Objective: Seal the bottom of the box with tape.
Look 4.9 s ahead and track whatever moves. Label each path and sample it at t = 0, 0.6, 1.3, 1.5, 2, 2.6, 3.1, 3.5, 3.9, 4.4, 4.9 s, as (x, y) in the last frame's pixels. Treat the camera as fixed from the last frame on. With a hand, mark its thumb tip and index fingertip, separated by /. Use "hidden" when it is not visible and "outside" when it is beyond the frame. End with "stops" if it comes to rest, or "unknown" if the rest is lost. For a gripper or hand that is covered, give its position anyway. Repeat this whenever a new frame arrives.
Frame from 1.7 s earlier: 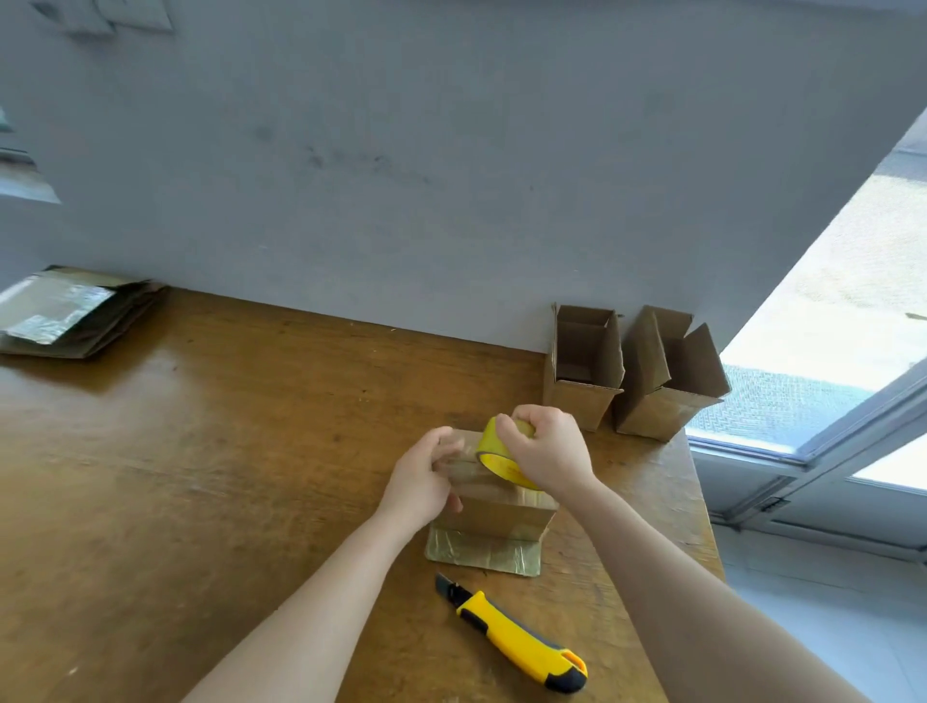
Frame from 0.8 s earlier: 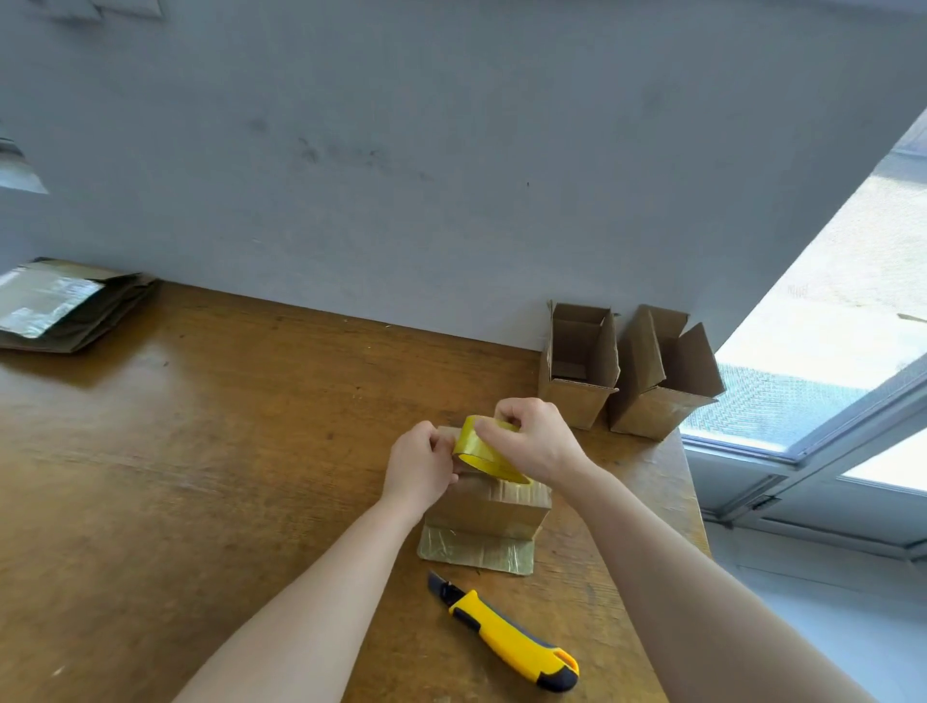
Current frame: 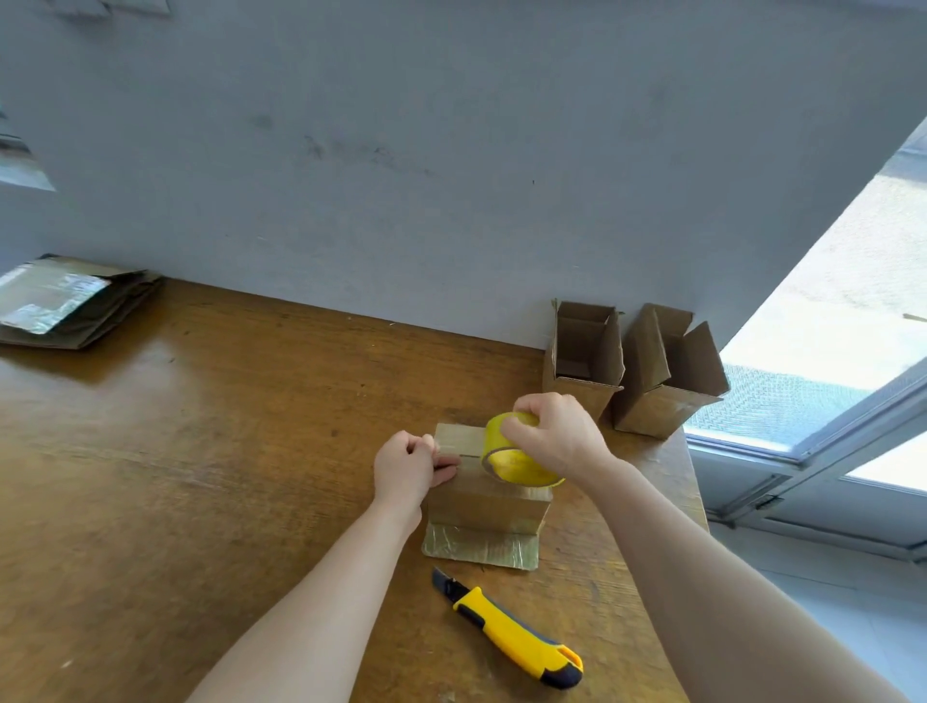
yellow tape roll: (519, 452) (501, 452) (502, 454) (501, 453) (503, 455) (505, 455) (502, 456) (515, 447) (601, 471) (626, 500) (607, 527)
left hand: (421, 439)/(433, 450) (404, 449)/(417, 460) (420, 463)/(406, 443) (415, 465)/(422, 478) (403, 426)/(412, 418) (416, 421)/(439, 439) (440, 427)/(442, 427) (441, 429)/(444, 424) (435, 425)/(431, 426) (440, 425)/(438, 430) (490, 439)/(441, 421)
right hand: (504, 418)/(527, 438) (473, 414)/(492, 428) (476, 418)/(497, 433) (475, 419)/(496, 433) (476, 418)/(499, 434) (478, 417)/(498, 434) (473, 417)/(495, 434) (495, 415)/(517, 449) (566, 414)/(608, 445) (573, 464)/(636, 477) (560, 475)/(610, 500)

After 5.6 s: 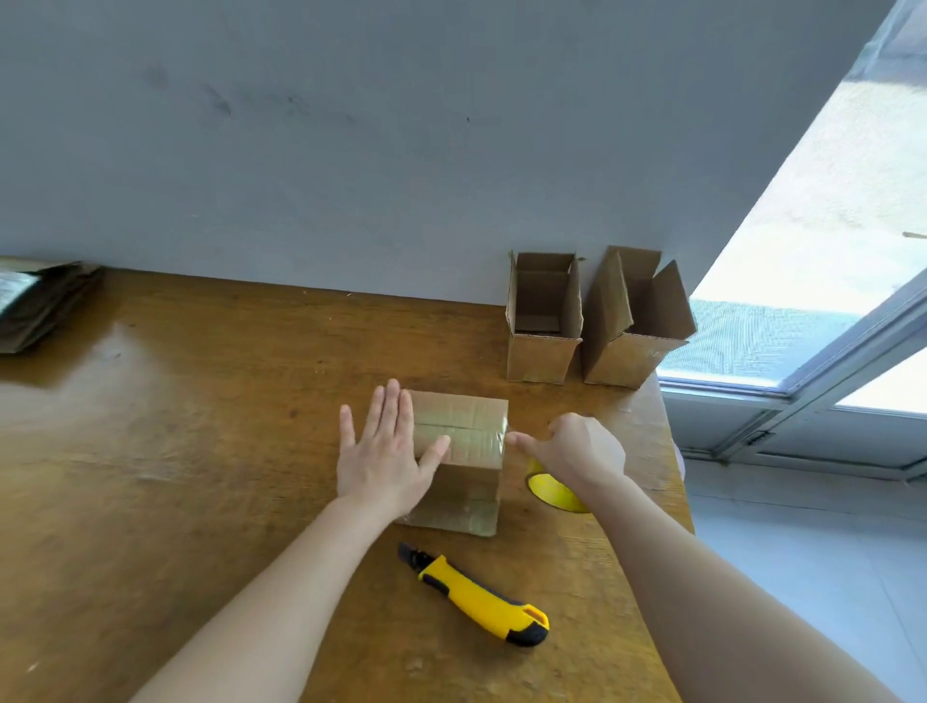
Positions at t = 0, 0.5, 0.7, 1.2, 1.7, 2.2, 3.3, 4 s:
small cardboard box: (452, 457) (406, 417) (368, 395) (342, 372) stops
yellow tape roll: (558, 486) (494, 497) (419, 485) (383, 471) (386, 474) (381, 470) (377, 462) (381, 460)
yellow utility knife: (478, 599) (478, 599) (478, 599) (478, 599) (478, 599) (478, 599) (443, 548) (441, 421)
left hand: (441, 433)/(398, 385) (438, 444)/(442, 397) (359, 427)/(390, 384) (348, 414)/(364, 366) (368, 404)/(356, 360) (365, 404)/(356, 359) (337, 432)/(341, 445) (371, 437)/(355, 431)
right hand: (509, 429)/(556, 455) (459, 438)/(491, 463) (405, 453)/(410, 464) (364, 433)/(374, 449) (370, 435)/(392, 435) (368, 446)/(382, 457) (444, 564)/(448, 543) (371, 413)/(414, 418)

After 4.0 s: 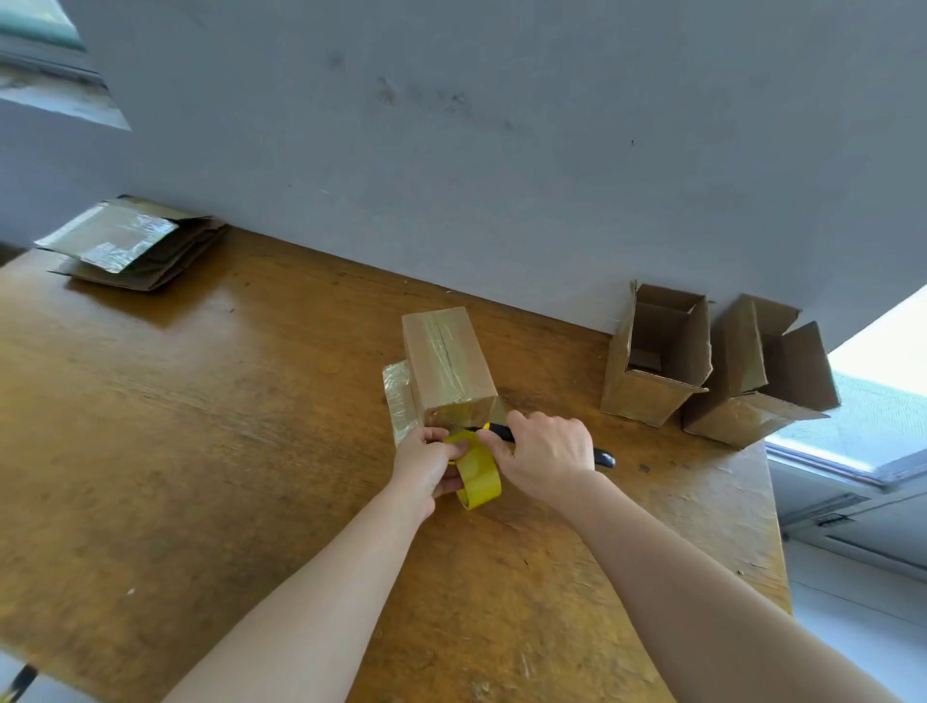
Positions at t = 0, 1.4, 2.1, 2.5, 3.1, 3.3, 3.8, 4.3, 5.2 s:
small cardboard box: (448, 371) (448, 371) (443, 363) (444, 367) (451, 376) (450, 381) (447, 374) (418, 369) (414, 389)
yellow tape roll: (475, 470) (445, 477) (448, 493) (429, 494) (412, 516) stops
yellow utility knife: (543, 444) (525, 519) (516, 508) stops
left hand: (468, 444)/(452, 434) (455, 447)/(446, 434) (451, 457)/(442, 445) (442, 460)/(443, 459) (436, 430)/(413, 356) (441, 424)/(413, 357) (476, 425)/(408, 351) (413, 362)/(356, 365) (397, 399)/(373, 386)
right hand: (480, 422)/(516, 434) (479, 457)/(519, 438) (432, 419)/(443, 360) (477, 412)/(443, 350) (452, 427)/(458, 366) (455, 427)/(477, 359) (473, 423)/(479, 370) (477, 386)/(493, 367) (427, 441)/(407, 403)

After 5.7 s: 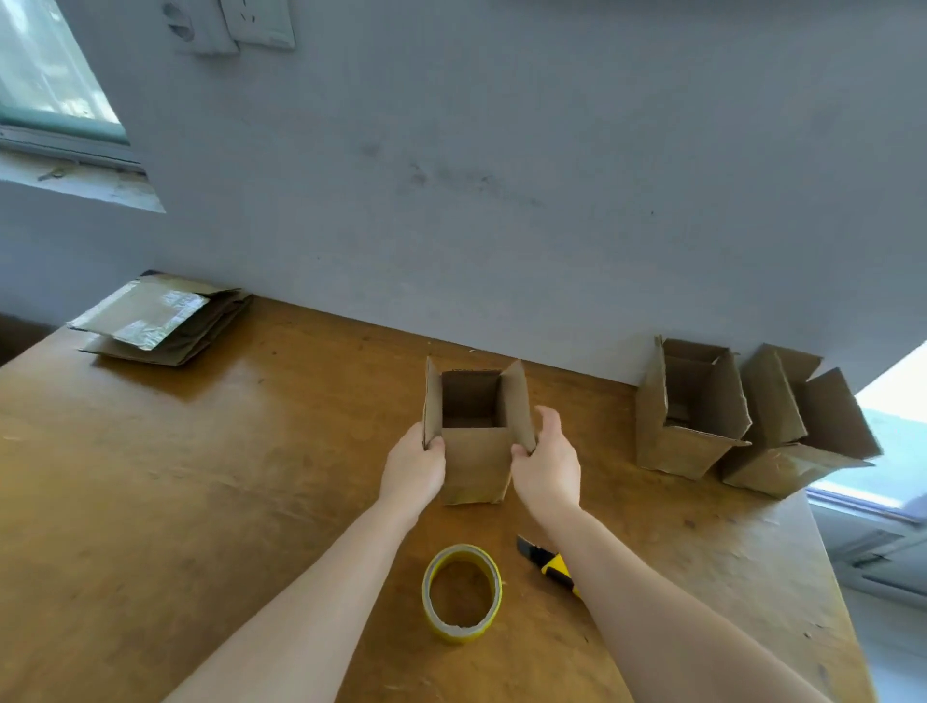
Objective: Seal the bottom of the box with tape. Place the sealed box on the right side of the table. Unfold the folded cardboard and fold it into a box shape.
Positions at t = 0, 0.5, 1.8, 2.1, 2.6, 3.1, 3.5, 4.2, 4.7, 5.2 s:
small cardboard box: (475, 435) (583, 397) (586, 389) stops
folding cardboard box with old tape strips: (149, 312) (149, 312) (149, 312) (149, 312) (149, 312) (149, 312) (148, 307) (156, 308) (148, 382) (183, 555)
left hand: (437, 436)/(427, 417) (557, 383)/(550, 359) (247, 446)/(241, 412) (31, 489)/(28, 459) outside (23, 363)/(25, 354) (85, 322)/(92, 328) (98, 333)/(107, 326) (63, 426)/(73, 411) (29, 615)/(61, 574)
right hand: (520, 443)/(542, 401) (624, 396)/(638, 360) (383, 436)/(400, 382) (181, 464)/(198, 407) (18, 433)/(46, 394) (96, 357)/(124, 336) (133, 346)/(149, 301) (127, 356)/(160, 315) (135, 417)/(164, 388) (198, 614)/(266, 573)

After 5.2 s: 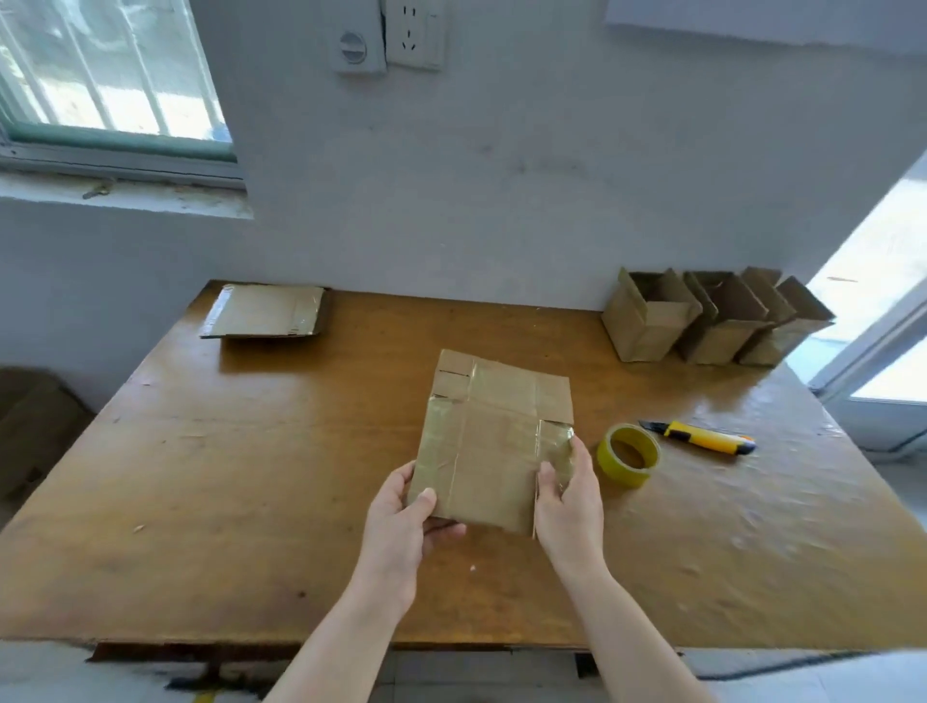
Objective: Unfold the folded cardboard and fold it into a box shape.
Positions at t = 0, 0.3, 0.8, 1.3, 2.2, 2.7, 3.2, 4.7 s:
folding cardboard box with old tape strips: (494, 442) (601, 465) (743, 457) (737, 453) (720, 442) (729, 445) (741, 440) (727, 480)
left hand: (429, 492)/(430, 465) (546, 499)/(554, 483) (730, 445)/(757, 459) (737, 430)/(751, 427) (687, 417)/(687, 409) (701, 429)/(698, 426) (731, 444)/(697, 418) (636, 440)/(639, 429)
right hand: (545, 462)/(571, 431) (664, 488)/(689, 461) (796, 482)/(798, 463) (759, 434)/(739, 463) (759, 411)/(734, 417) (775, 443)/(720, 410) (792, 444)/(801, 438) (737, 479)/(740, 459)

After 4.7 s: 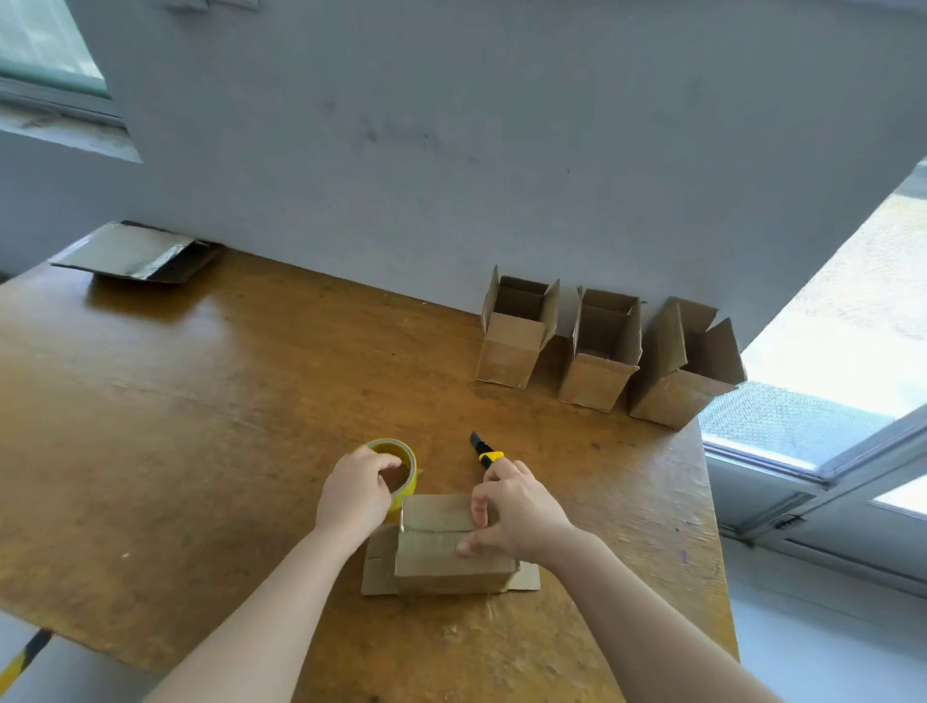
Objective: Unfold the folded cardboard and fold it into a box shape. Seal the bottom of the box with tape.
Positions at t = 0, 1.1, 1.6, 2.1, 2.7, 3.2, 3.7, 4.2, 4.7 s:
yellow tape roll: (390, 473) (456, 467) (468, 515) (450, 516) (463, 525) (472, 534) (463, 540) stops
folding cardboard box with old tape strips: (453, 546) (477, 565) (470, 561) (463, 568) (460, 568) stops
left hand: (379, 469)/(402, 457) (449, 505)/(450, 514) (413, 546)/(441, 541) (408, 491)/(414, 516) (382, 511)/(391, 532) (371, 521)/(380, 542) (380, 533)/(389, 552) (378, 540)/(384, 542) (384, 487)/(410, 497)
right hand: (453, 549)/(477, 526) (458, 501)/(483, 505) (475, 502)/(481, 518) (447, 513)/(458, 521) (420, 506)/(451, 507) (431, 490)/(464, 497) (417, 483)/(451, 493) (418, 484)/(452, 495) (414, 485)/(445, 491)

